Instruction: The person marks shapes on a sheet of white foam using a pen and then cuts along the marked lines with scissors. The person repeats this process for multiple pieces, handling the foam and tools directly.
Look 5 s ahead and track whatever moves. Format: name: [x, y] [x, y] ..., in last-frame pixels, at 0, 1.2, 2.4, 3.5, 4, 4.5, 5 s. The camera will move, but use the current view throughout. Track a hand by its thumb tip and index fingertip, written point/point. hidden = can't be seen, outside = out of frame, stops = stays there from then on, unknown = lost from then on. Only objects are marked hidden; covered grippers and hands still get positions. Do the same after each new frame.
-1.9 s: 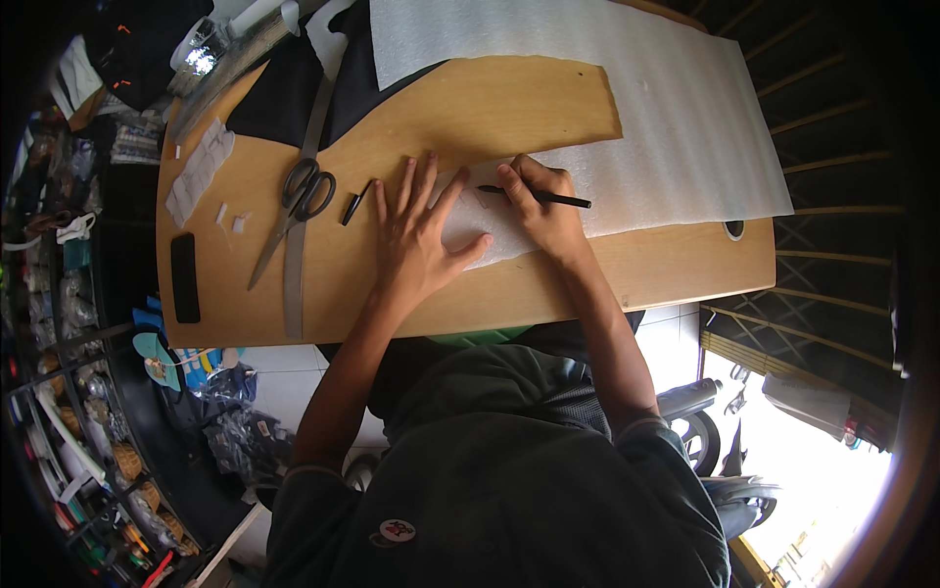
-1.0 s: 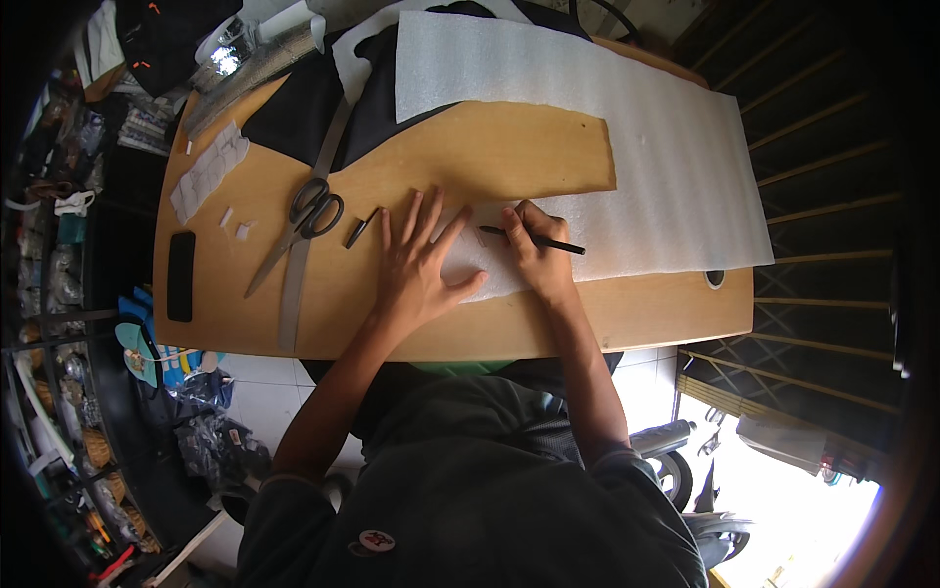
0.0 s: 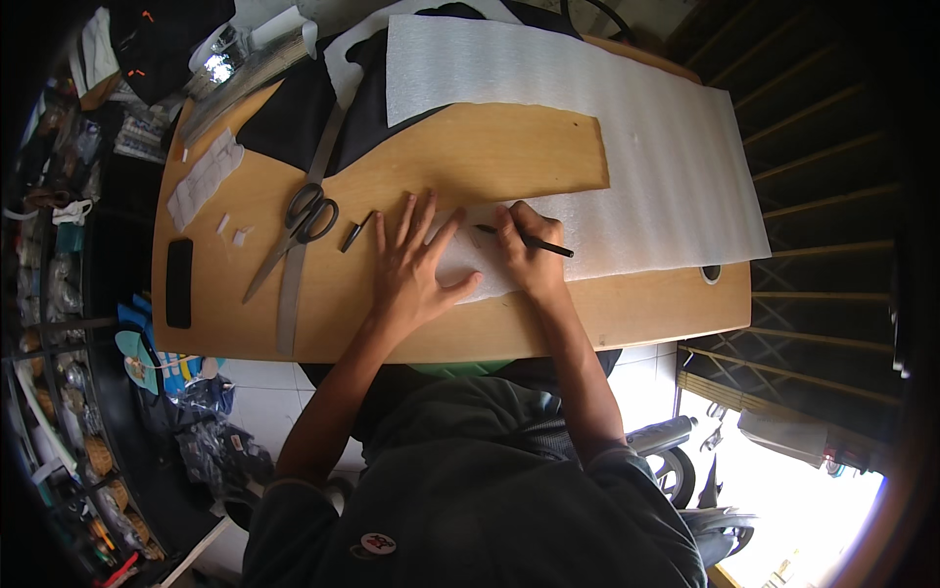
black pen: [526, 240] [513, 242] [520, 244] [530, 269] [536, 267] [536, 279] [538, 278]
left hand: [474, 274]/[459, 210] [471, 278]/[452, 207] [470, 276]/[449, 207] [477, 291]/[450, 205] [476, 296]/[448, 205] unknown
right hand: [499, 209]/[505, 231] [473, 224]/[483, 234] [482, 222]/[495, 249] [491, 243]/[507, 269] [502, 242]/[509, 267] [499, 255]/[513, 278] [506, 249]/[516, 272]

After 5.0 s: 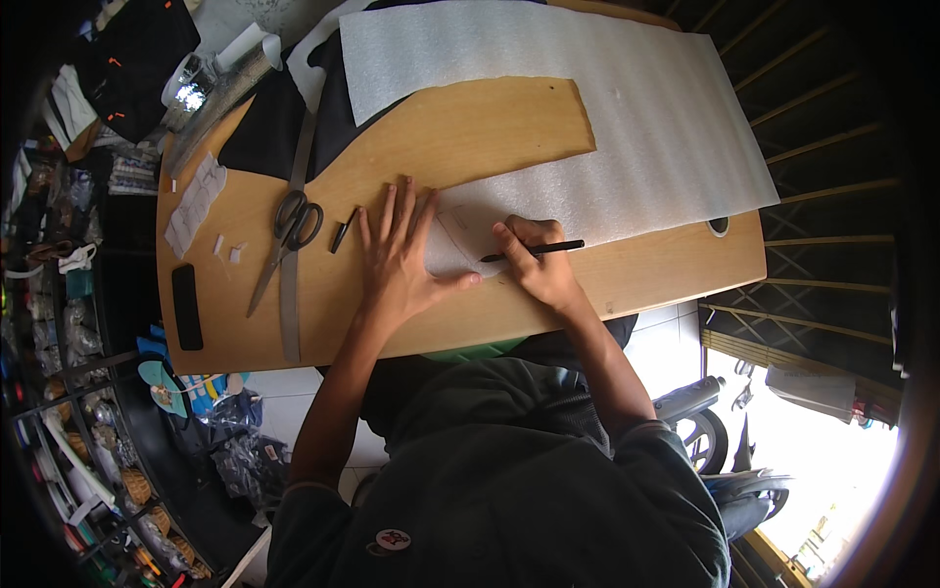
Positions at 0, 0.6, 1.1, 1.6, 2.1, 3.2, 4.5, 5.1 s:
black pen: [533, 251] [525, 245] [539, 244] [528, 243] [541, 243] [532, 231] [537, 239] [521, 209]
right hand: [495, 227]/[510, 248] [490, 219]/[502, 239] [498, 219]/[515, 242] [491, 217]/[506, 238] [501, 218]/[517, 242] [494, 203]/[511, 229] [499, 219]/[506, 236] [486, 180]/[499, 205]

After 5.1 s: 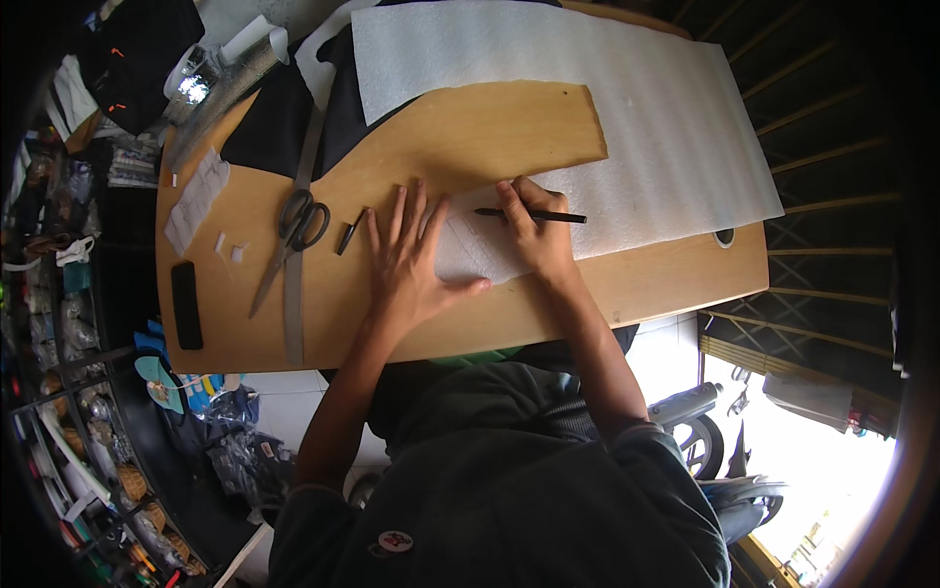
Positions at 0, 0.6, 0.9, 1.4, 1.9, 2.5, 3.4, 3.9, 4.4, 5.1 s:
black pen: [532, 215] [528, 214] [533, 216] [540, 213] [558, 226] [537, 216] [552, 219] [561, 248] stops
right hand: [497, 185]/[509, 209] [498, 181]/[507, 209] [501, 181]/[509, 208] [506, 178]/[515, 208] [526, 191]/[531, 222] [503, 189]/[515, 208] [515, 192]/[522, 220] [525, 220]/[538, 250] [532, 212]/[543, 239] [528, 217]/[541, 242]

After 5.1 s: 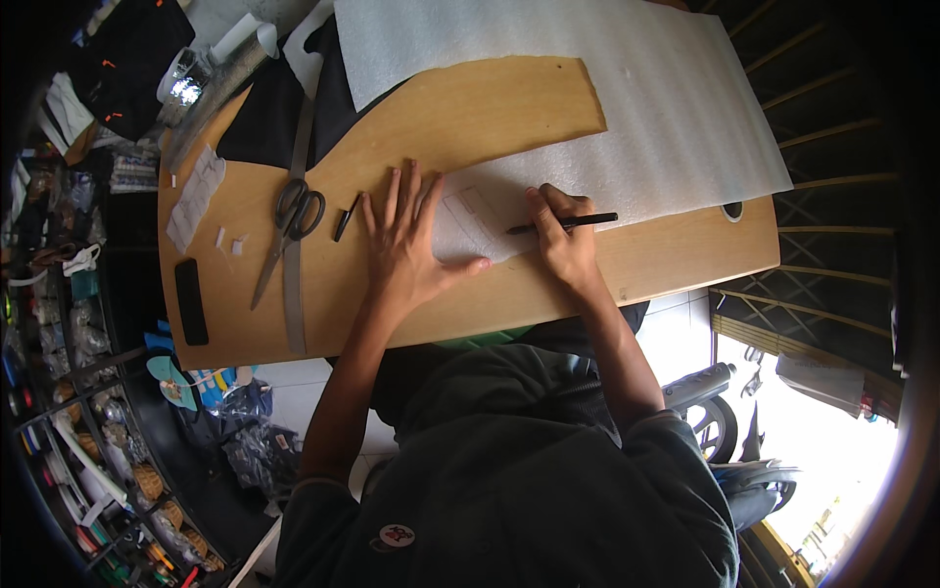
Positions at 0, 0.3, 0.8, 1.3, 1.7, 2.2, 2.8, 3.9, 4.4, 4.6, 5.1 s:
black pen: [562, 223] [562, 222] [566, 224] [541, 212] [547, 215] [574, 202] [546, 199] stops
right hand: [527, 193]/[542, 219] [528, 194]/[539, 217] [527, 185]/[540, 215] [505, 186]/[518, 212] [507, 190]/[528, 214] [541, 166]/[540, 204] [509, 171]/[511, 194] [521, 161]/[527, 188] stops

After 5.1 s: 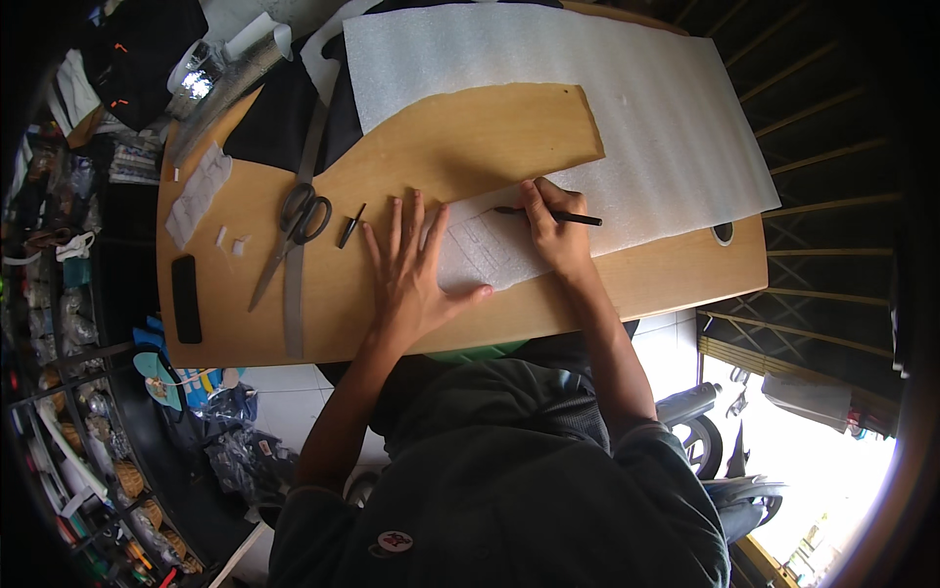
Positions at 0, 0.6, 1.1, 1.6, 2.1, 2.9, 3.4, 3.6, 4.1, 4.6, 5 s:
right hand: [525, 182]/[528, 207] [539, 179]/[534, 204] [540, 179]/[534, 206] [544, 180]/[537, 209] [546, 184]/[539, 213] [536, 183]/[534, 214] [536, 183]/[534, 213] [531, 183]/[530, 214] [546, 180]/[540, 213] [534, 180]/[531, 213] [529, 180]/[528, 213]

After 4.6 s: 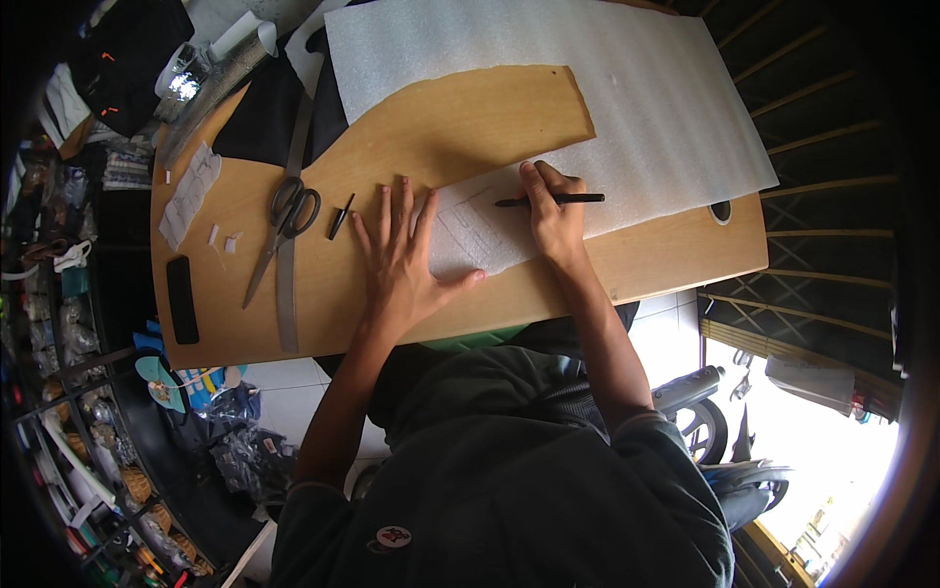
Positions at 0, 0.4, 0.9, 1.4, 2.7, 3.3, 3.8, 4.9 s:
right hand: [523, 162]/[522, 196] [519, 162]/[519, 196] [516, 164]/[517, 196] [518, 167]/[517, 199] [515, 170]/[521, 197] [508, 180]/[521, 206] [513, 176]/[522, 203] [514, 174]/[523, 202]

